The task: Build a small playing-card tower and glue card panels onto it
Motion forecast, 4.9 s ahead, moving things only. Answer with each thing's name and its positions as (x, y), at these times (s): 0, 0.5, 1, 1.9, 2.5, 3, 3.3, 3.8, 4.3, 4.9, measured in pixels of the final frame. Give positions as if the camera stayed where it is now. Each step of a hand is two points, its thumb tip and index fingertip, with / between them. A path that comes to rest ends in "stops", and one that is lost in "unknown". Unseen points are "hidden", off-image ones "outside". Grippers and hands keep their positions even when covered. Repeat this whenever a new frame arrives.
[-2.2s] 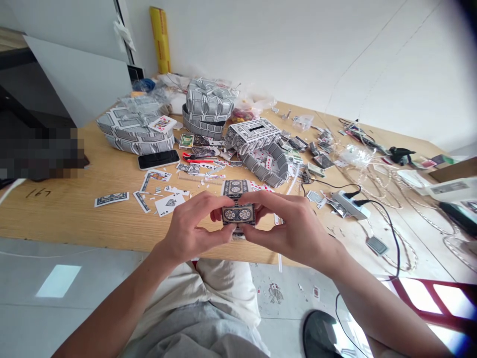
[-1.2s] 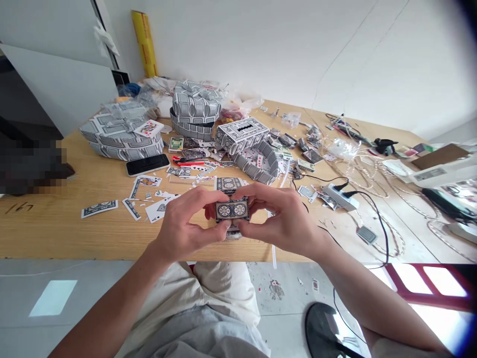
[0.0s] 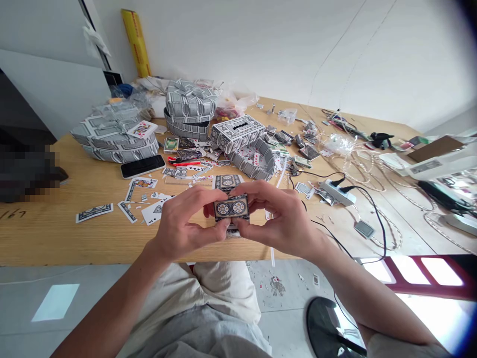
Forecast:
small playing-card tower: (231, 206) (240, 207) (307, 154) (366, 120) (284, 186) (249, 210) (243, 214) (240, 215) stops
black hot glue gun with red trigger: hidden hidden (292, 210) (258, 199) (195, 205) (166, 217) (167, 236) (175, 231) (180, 231) (175, 230)
left hand: (225, 216)/(227, 202) (226, 218)/(218, 174) (277, 234)/(279, 240) (262, 219)/(261, 223) (200, 227)/(194, 215) (181, 231)/(183, 223) (186, 246)/(183, 241) (190, 242)/(187, 240) (191, 242)/(186, 236) (190, 241)/(185, 244)
right hand: (238, 221)/(230, 200) (244, 216)/(238, 195) (308, 155)/(312, 133) (384, 111)/(423, 86) (290, 173)/(297, 154) (258, 231)/(250, 217) (252, 237)/(241, 223) (247, 237)/(238, 223) stops

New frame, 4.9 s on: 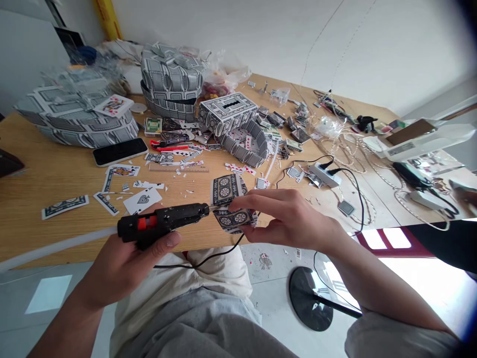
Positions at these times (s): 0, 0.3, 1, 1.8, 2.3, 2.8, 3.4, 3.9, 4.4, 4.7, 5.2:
small playing-card tower: (233, 203) (232, 203) (231, 204) (243, 202) (243, 208) stops
black hot glue gun with red trigger: (161, 223) (156, 223) (158, 221) (154, 235) (187, 240) (184, 240) (189, 243) (188, 245) (181, 249) (192, 242) (186, 238)
left hand: (179, 233)/(173, 236) (172, 235)/(167, 236) (178, 231)/(174, 230) (176, 236)/(175, 231) (200, 241)/(195, 235) (198, 240)/(189, 236) (199, 245)/(192, 243) (198, 245)/(189, 243) (194, 246)/(189, 241) (201, 243)/(199, 237) (199, 239)/(196, 234)
right hand: (242, 227)/(229, 213) (241, 226)/(229, 213) (240, 225)/(227, 212) (240, 200)/(237, 181) stops

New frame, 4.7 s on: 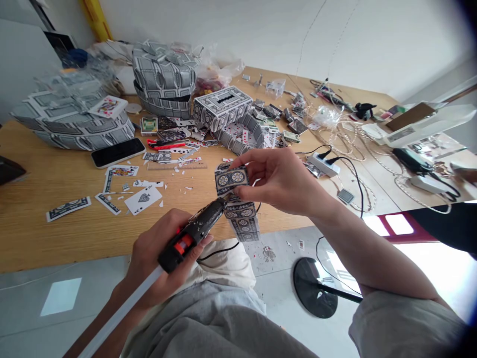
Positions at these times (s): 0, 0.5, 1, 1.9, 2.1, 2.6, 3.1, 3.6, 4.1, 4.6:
black hot glue gun with red trigger: (192, 234) (185, 231) (176, 236) (148, 225) (150, 225) (136, 195) (142, 202) (149, 206) stops
left hand: (200, 234)/(197, 229) (199, 231)/(195, 227) (192, 243)/(190, 236) (169, 234)/(169, 230) (169, 236)/(170, 234) (141, 199)/(152, 211) (151, 207)/(156, 214) (161, 210)/(165, 215) stops
right hand: (235, 194)/(230, 176) (237, 194)/(232, 174) (240, 198)/(236, 176) (241, 231)/(232, 212) (241, 229)/(230, 211) (243, 218)/(233, 202) (234, 199)/(232, 172) (231, 190)/(231, 166) (232, 193)/(232, 167) (233, 187)/(232, 166)

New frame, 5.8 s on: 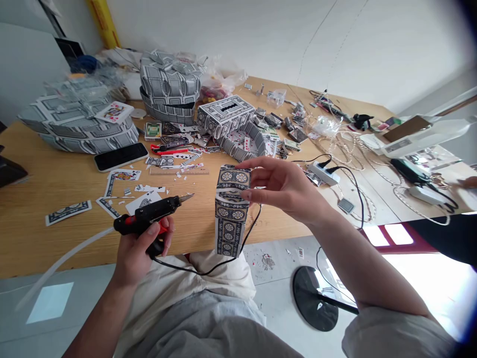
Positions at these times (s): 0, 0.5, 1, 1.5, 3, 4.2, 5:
black hot glue gun with red trigger: (148, 217) (147, 218) (153, 247) (176, 254) (176, 248) hidden hidden
left hand: (158, 225)/(166, 226) (158, 225)/(165, 227) (176, 252)/(178, 246) (199, 256)/(190, 248) (195, 251)/(193, 246) unknown
right hand: (240, 198)/(236, 171) (241, 209)/(241, 180) (238, 210)/(236, 185) (235, 211)/(233, 187) (240, 210)/(237, 187) (237, 215)/(234, 191) (236, 217)/(232, 191)

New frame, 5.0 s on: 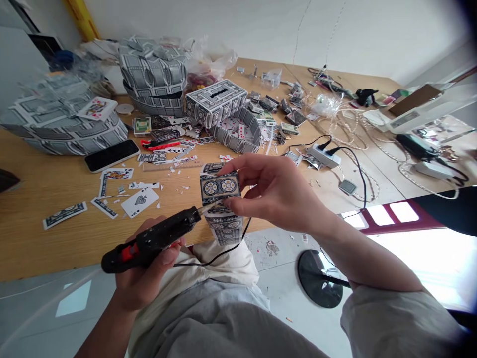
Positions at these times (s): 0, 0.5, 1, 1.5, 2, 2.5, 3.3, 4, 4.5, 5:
small playing-card tower: (222, 202) (222, 203) (216, 208) (214, 207) (214, 207) (213, 206) (227, 196) (227, 196) (227, 195) (218, 196)
black hot glue gun with red trigger: hidden (119, 236) (134, 231) (133, 240) (137, 239) (119, 243) (137, 206) (143, 205) (141, 206) (160, 181)
right hand: (224, 207)/(218, 180) (227, 215)/(217, 187) (234, 236)/(219, 224) (232, 230)/(216, 221) (230, 228)/(214, 219) (229, 229)/(213, 218) (230, 195)/(227, 169) (230, 191)/(227, 166) (229, 197)/(228, 169) (222, 207)/(216, 178)

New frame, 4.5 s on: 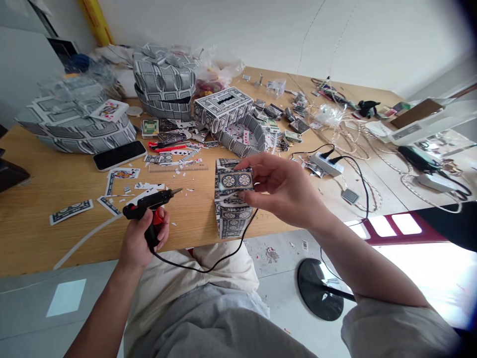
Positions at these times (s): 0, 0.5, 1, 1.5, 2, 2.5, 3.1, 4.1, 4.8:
small playing-card tower: (234, 198) (226, 199) (225, 200) (225, 201) (225, 204) stops
black hot glue gun with red trigger: (148, 206) (170, 181) (169, 184) (162, 190) (159, 193) (161, 191) (164, 190) stops
left hand: (155, 210)/(163, 216) (211, 192)/(197, 190) (214, 194)/(198, 192) (211, 205)/(194, 202) (210, 207)/(194, 207) (212, 204)/(197, 205) (214, 204)/(197, 204) stops
right hand: (236, 200)/(236, 173) (230, 210)/(224, 181) (232, 212)/(224, 184) (234, 226)/(225, 196) stops

